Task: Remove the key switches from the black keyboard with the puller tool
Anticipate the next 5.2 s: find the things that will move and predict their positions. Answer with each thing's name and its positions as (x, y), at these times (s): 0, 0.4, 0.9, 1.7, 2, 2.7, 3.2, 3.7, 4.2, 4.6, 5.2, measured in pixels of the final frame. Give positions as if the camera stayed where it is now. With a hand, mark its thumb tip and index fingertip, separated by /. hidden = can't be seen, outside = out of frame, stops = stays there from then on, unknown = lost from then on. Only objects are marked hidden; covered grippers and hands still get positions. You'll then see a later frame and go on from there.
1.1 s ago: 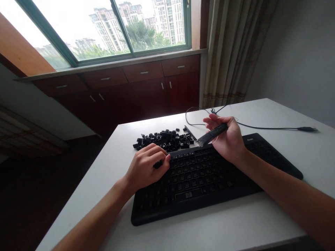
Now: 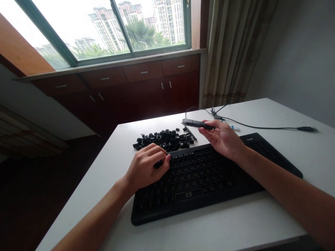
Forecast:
black switch puller tool: (198, 124) (197, 123) (198, 116) (210, 121) (219, 121) (212, 125) (210, 126) (202, 128) (197, 122) (190, 123) (191, 126)
left hand: (167, 160)/(166, 164) (167, 160)/(166, 164) (168, 159)/(166, 164) (169, 160)/(167, 163) (168, 160)/(166, 163) (168, 160)/(167, 162) (168, 160)/(166, 163) (169, 159)/(167, 162) (182, 144)/(188, 137) (183, 154)/(186, 134) (184, 156)/(187, 152)
right hand: (206, 122)/(207, 121) (204, 121)/(202, 122) (198, 136)/(192, 124) (205, 132)/(204, 120) (209, 116)/(215, 126) (205, 120)/(206, 129) (203, 120)/(204, 130) (192, 131)/(192, 137) (187, 122)/(189, 129) (179, 125)/(190, 140) (180, 129)/(192, 147)

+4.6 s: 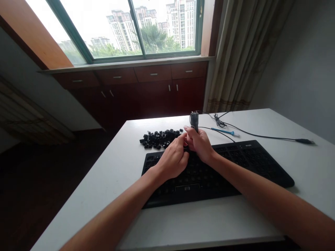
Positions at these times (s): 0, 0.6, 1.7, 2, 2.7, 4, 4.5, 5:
black switch puller tool: (194, 124) (195, 127) (187, 133) (192, 134) (203, 125) (205, 120) (200, 128) (196, 137)
left hand: (185, 152)/(190, 134) (186, 153)/(189, 150) (195, 148)/(193, 134) (198, 149)/(197, 135) (193, 159)/(191, 151) (175, 142)/(175, 140) (184, 149)/(190, 144) (181, 147)/(187, 144)
right hand: (184, 125)/(193, 139) (185, 128)/(195, 146) (180, 135)/(185, 144) (181, 135)/(189, 144) (207, 117)/(195, 127) (200, 119)/(195, 115) (199, 124)/(197, 120) (190, 128)/(195, 139)

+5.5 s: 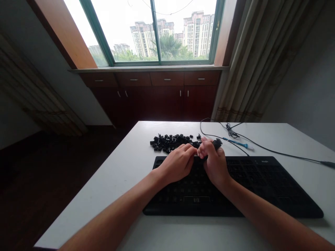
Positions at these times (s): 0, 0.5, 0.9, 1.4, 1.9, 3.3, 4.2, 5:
black switch puller tool: (211, 147) (209, 149) (208, 148) (208, 148) (209, 154) (214, 150) (215, 149) (206, 151)
left hand: (193, 156)/(198, 157) (191, 159)/(200, 152) (191, 160)/(200, 153) (191, 161)/(198, 157) (203, 173)/(205, 157) (203, 166)/(204, 161) (189, 148)/(191, 146) (197, 170)/(201, 154)
right hand: (202, 139)/(205, 155) (208, 133)/(204, 140) (209, 130)/(211, 147) (205, 133)/(208, 149) (215, 130)/(217, 146) (214, 136)/(212, 154) (213, 133)/(214, 146) (202, 135)/(203, 152)

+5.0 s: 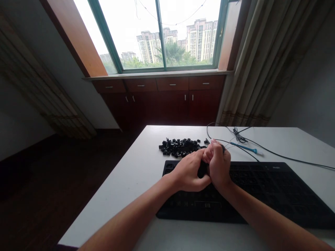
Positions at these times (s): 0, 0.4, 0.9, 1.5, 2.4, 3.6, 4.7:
black switch puller tool: (216, 156) (213, 159) (224, 156) (223, 152) (211, 156) (216, 157) (206, 164)
left hand: (207, 175)/(210, 159) (209, 169)/(210, 160) (207, 168)/(199, 160) (198, 154)/(192, 153) (200, 169)/(210, 154) (196, 169)/(199, 163) (193, 163)/(189, 164)
right hand: (211, 140)/(213, 157) (217, 140)/(217, 158) (221, 142)/(225, 158) (221, 139)/(224, 154) (206, 143)/(209, 157) (216, 144)/(215, 159) (201, 164)/(205, 164)

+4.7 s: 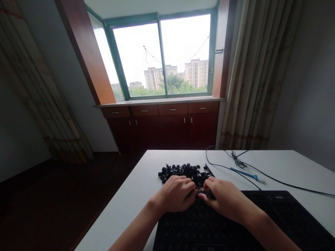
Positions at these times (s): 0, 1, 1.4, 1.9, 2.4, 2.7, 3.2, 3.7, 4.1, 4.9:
black switch puller tool: (207, 194) (222, 186) (222, 185) (211, 184) (206, 181) (211, 179) (212, 180) (209, 176) (204, 174) (215, 172)
left hand: (194, 193)/(190, 195) (194, 183)/(185, 190) (193, 182)/(184, 189) (194, 182)/(184, 190) (195, 183)/(197, 176) (197, 186)/(199, 177) (207, 197)/(204, 183) (209, 191)/(202, 175) (204, 183)/(201, 174) (205, 185)/(201, 173)
right hand: (202, 194)/(207, 194) (214, 191)/(218, 193) (213, 191)/(219, 193) (205, 183)/(206, 182) (210, 183)/(208, 176) (201, 182)/(209, 169) (214, 163)/(210, 167) (217, 160)/(209, 168) (217, 161)/(215, 159) (216, 160)/(208, 163)

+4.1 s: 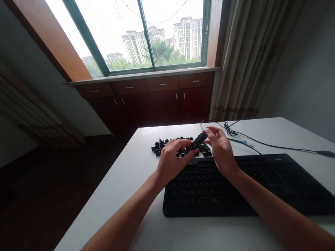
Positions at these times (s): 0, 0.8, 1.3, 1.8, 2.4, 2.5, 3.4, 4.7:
black switch puller tool: (196, 144) (207, 140) (207, 141) (200, 143) (207, 140) (207, 141) (203, 147) (203, 148)
left hand: (195, 151)/(192, 144) (197, 153)/(192, 142) (196, 152)/(193, 146) (193, 151)/(192, 145) (195, 151)/(192, 147) (195, 152)/(191, 148) (198, 170)/(193, 159) (191, 157)/(194, 158)
right hand: (209, 130)/(207, 128) (208, 129)/(199, 133) (211, 128)/(202, 135) (202, 132)/(195, 142) (204, 133)/(197, 139) (202, 134)/(199, 142) (194, 142)/(198, 154) (196, 142)/(198, 157)

